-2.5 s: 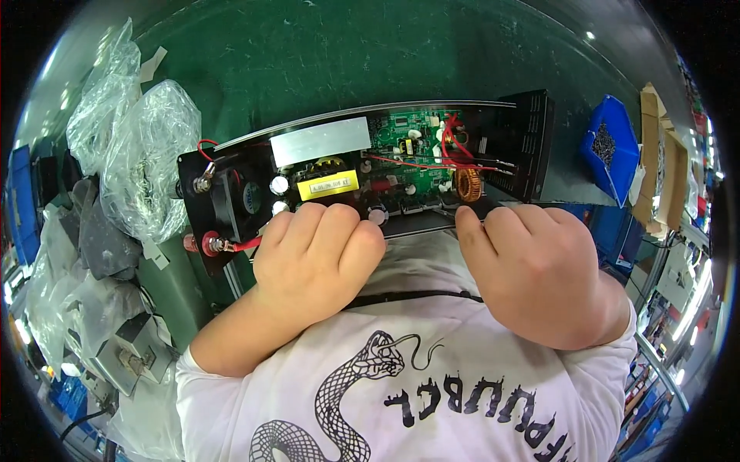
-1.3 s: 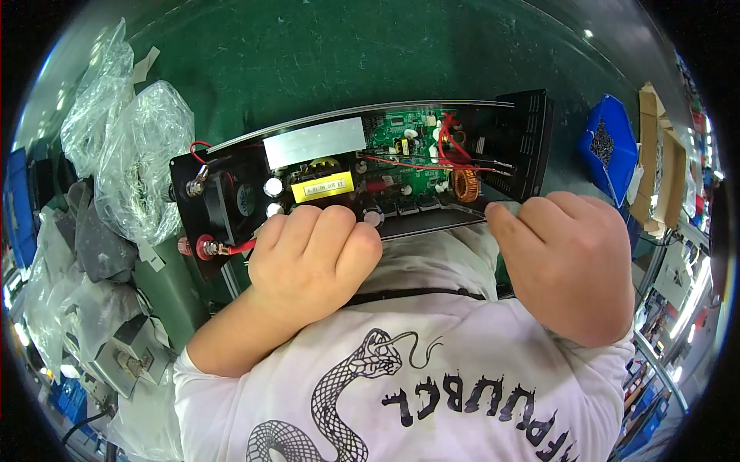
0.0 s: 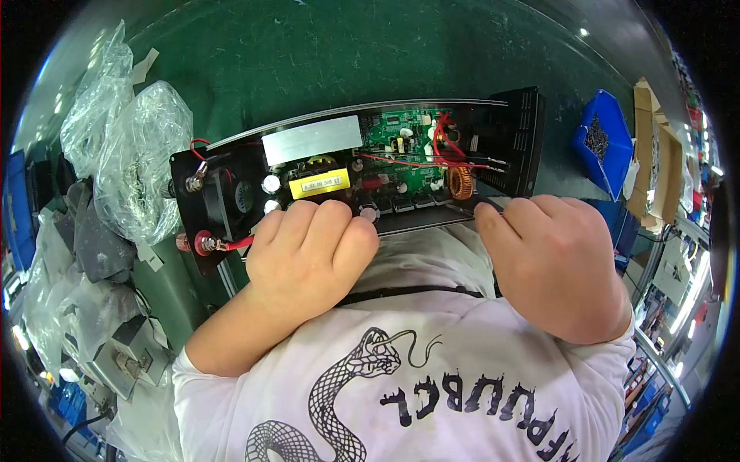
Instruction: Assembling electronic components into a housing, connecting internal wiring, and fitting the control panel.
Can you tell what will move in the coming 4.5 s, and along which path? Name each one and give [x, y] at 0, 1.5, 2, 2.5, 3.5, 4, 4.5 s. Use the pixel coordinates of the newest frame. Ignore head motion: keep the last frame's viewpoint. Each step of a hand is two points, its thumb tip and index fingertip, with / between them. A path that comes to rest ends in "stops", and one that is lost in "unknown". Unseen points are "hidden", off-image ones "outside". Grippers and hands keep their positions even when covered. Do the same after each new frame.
open black inverter housing with copper coil: [356, 179] [388, 173] [386, 177] [382, 177] [380, 180] [376, 195] [394, 172]
black tweezers: [467, 207] [463, 207] [465, 207] [467, 208] [463, 207] [567, 129] [536, 143]
left hand: [360, 219]/[348, 239] [354, 224]/[349, 222] [357, 227]/[350, 217] [358, 223]/[352, 217] [361, 226]/[354, 218] [392, 234]/[405, 206] [413, 216]/[425, 200]
right hand: [502, 248]/[503, 230] [490, 246]/[492, 238] [487, 227]/[489, 223] [506, 236]/[506, 231] [492, 222]/[502, 223] [576, 149]/[581, 134] [561, 160]/[570, 144]

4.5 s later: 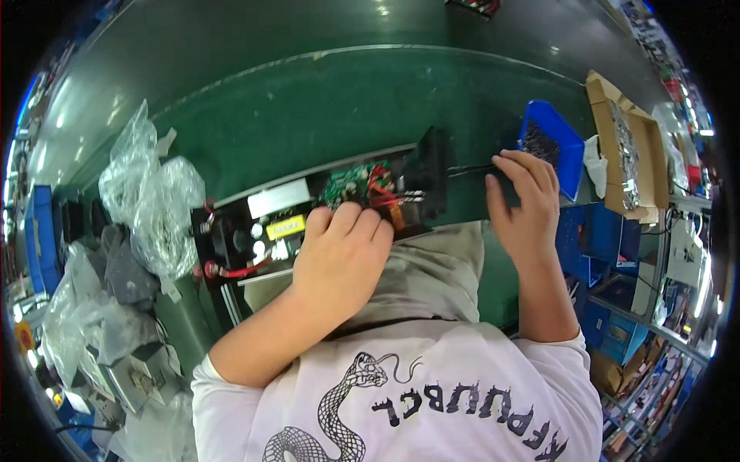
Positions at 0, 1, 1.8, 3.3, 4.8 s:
open black inverter housing with copper coil: [321, 210] outside outside hidden hidden
open black inverter housing with loose panel: [474, 6] [474, 6] outside [336, 222] [324, 233]
left hand: [371, 251]/[376, 236] outside [369, 153]/[342, 169] [237, 242]/[220, 214] [201, 258]/[216, 217]
right hand: [498, 177]/[498, 160] [452, 209]/[451, 202] [475, 3]/[475, 3] [362, 254]/[382, 252] [398, 303]/[398, 288]

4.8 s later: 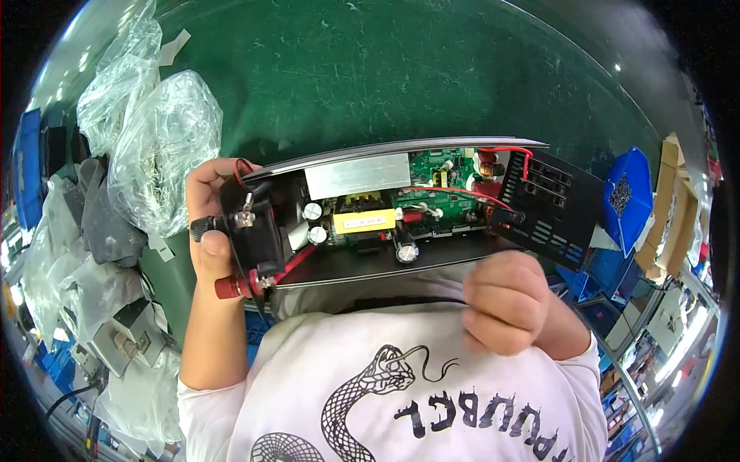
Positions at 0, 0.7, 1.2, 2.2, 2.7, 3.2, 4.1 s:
open black inverter housing with loose panel: [387, 214] [387, 214] [385, 211] [409, 159] stops
left hand: [211, 244]/[233, 156] [210, 249]/[235, 157] [210, 237]/[238, 151] [169, 147]/[163, 129] [256, 238]/[248, 245] [439, 299]/[452, 277] [395, 244]/[409, 237]
right hand: [464, 333]/[472, 320] [464, 326]/[474, 305] [461, 322]/[471, 302] [613, 184]/[617, 180] [625, 177]/[623, 172] [451, 296]/[463, 295] [453, 239]/[458, 232]

